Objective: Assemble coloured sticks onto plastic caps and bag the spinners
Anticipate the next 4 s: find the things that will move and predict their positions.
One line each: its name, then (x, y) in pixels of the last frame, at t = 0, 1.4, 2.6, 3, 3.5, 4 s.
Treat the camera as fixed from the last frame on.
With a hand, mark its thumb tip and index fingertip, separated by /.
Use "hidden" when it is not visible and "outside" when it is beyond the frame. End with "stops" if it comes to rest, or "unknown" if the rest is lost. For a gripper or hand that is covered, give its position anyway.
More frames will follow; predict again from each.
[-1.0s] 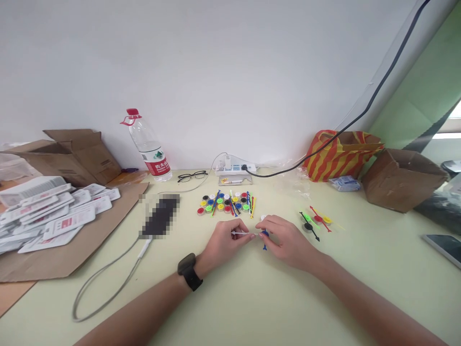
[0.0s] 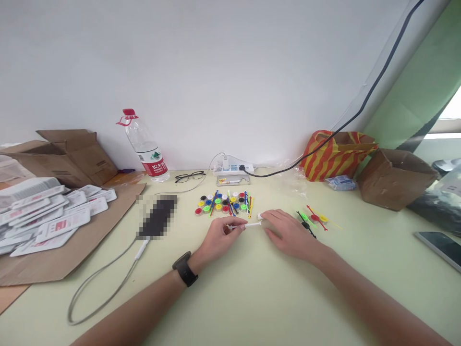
white arrow stick: (248, 225) (254, 233) stops
white plastic cap: (260, 216) (254, 236) stops
red arrow spinner: (315, 217) (315, 217) (315, 217) (315, 217) (305, 214) (297, 212)
left hand: (247, 226)/(249, 225) (247, 232)/(252, 229) (236, 219)/(243, 219) stops
right hand: (271, 231)/(259, 221) (265, 235)/(262, 237) (279, 201)/(272, 218) (264, 226)/(264, 230) (294, 201)/(297, 196) (289, 215)/(291, 214)

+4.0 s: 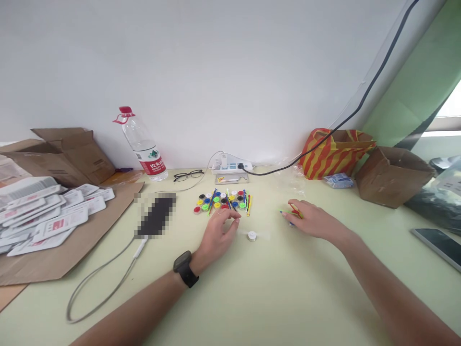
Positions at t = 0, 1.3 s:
blue arrow spinner: (291, 224) (305, 253)
right hand: (287, 214)/(289, 213) (264, 228)/(254, 226)

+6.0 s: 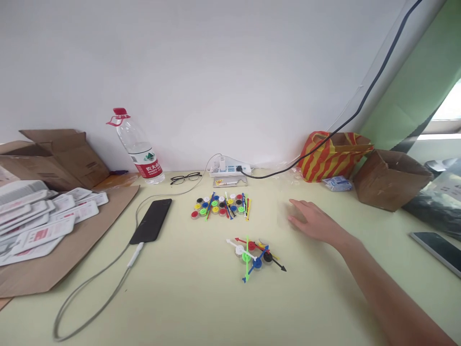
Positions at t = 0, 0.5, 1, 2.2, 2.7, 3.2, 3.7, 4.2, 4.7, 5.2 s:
clear plastic bag: hidden (307, 222) (261, 190) (242, 215) (245, 195) (246, 208) (246, 207) (243, 185) (274, 202) (270, 193)
right hand: (293, 218)/(289, 203) (296, 203)/(295, 206) unknown

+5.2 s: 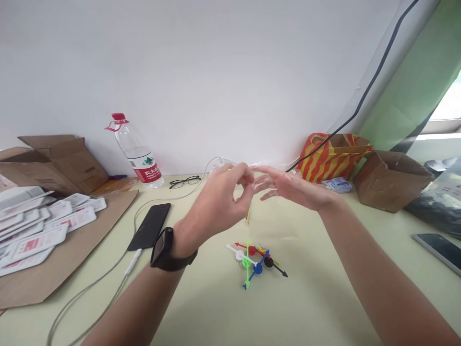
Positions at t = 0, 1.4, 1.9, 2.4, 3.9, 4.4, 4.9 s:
clear plastic bag: (270, 197) (249, 207) (234, 186) (235, 184) (240, 182) (234, 218) (245, 265)
left hand: (250, 188)/(254, 189) (242, 252)/(273, 208) (211, 177)/(240, 170) (204, 162)/(236, 166) (223, 171)/(231, 179) (227, 172)/(222, 188) (248, 219)/(245, 233)
right hand: (278, 175)/(250, 169) (272, 209)/(242, 202) (262, 194)/(261, 198) (262, 197)/(260, 200) (271, 171)/(271, 174) (274, 169)/(268, 172) (259, 211)/(244, 192)

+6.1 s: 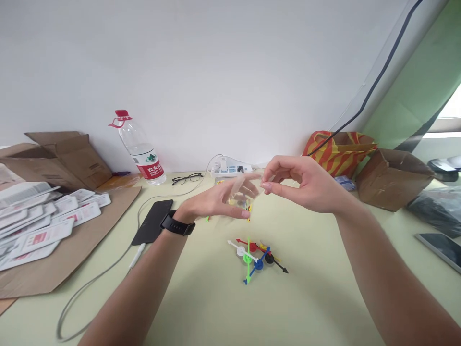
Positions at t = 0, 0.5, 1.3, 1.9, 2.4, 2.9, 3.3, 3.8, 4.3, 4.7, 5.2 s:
white arrow stick: (241, 250) (241, 250) (241, 250) (241, 250) (241, 250) (241, 250) (241, 250) (234, 263) (223, 233) (257, 181) (249, 189)
white plastic cap: (241, 251) (241, 251) (241, 251) (241, 251) (241, 251) (241, 251) (241, 251) (235, 244) (226, 234) (257, 182) (250, 190)
green arrow spinner: (248, 259) (248, 259) (255, 246) (257, 183) (252, 196) (251, 203) (226, 211) (203, 213) stops
clear plastic bag: (234, 200) (218, 192) (220, 196) (227, 202) (228, 204) (228, 207) (229, 203) (221, 201) (216, 201) (224, 202) (226, 203)
left hand: (249, 218)/(265, 177) (222, 191)/(232, 175) (227, 197)/(239, 181) (240, 212)/(253, 193) (245, 211)/(256, 199) (248, 212)/(257, 201) (244, 206)/(254, 194) (239, 201)/(248, 191) (236, 202)/(249, 190) (241, 198)/(253, 186) (247, 201)/(257, 187)
right hand: (263, 188)/(266, 186) (254, 235)/(244, 238) (265, 232)/(259, 240) (268, 175)/(269, 175) (262, 188)/(263, 186) (262, 193)/(261, 191) (268, 183)/(270, 187) (245, 257)/(233, 265) (233, 216)/(226, 218) (267, 165)/(269, 164) (256, 181)/(259, 181)

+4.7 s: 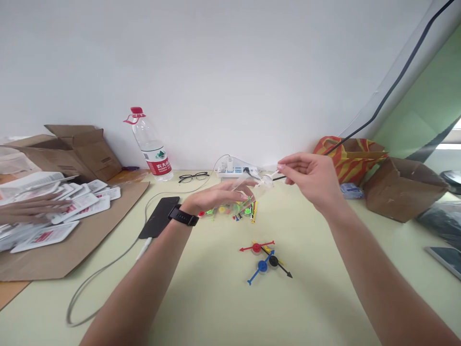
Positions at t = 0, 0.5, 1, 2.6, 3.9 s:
white arrow stick: (266, 183) (257, 190) hidden hidden hidden
white plastic cap: (266, 184) (257, 191) hidden hidden hidden
red arrow spinner: (256, 248) (256, 248) (256, 248) (257, 194) hidden
clear plastic bag: (232, 202) (233, 202) (228, 202) hidden (242, 207)
right hand: (277, 168)/(279, 166) (264, 183)/(267, 183) (271, 216)/(274, 219) (262, 189)/(257, 192) (270, 182)/(265, 194)

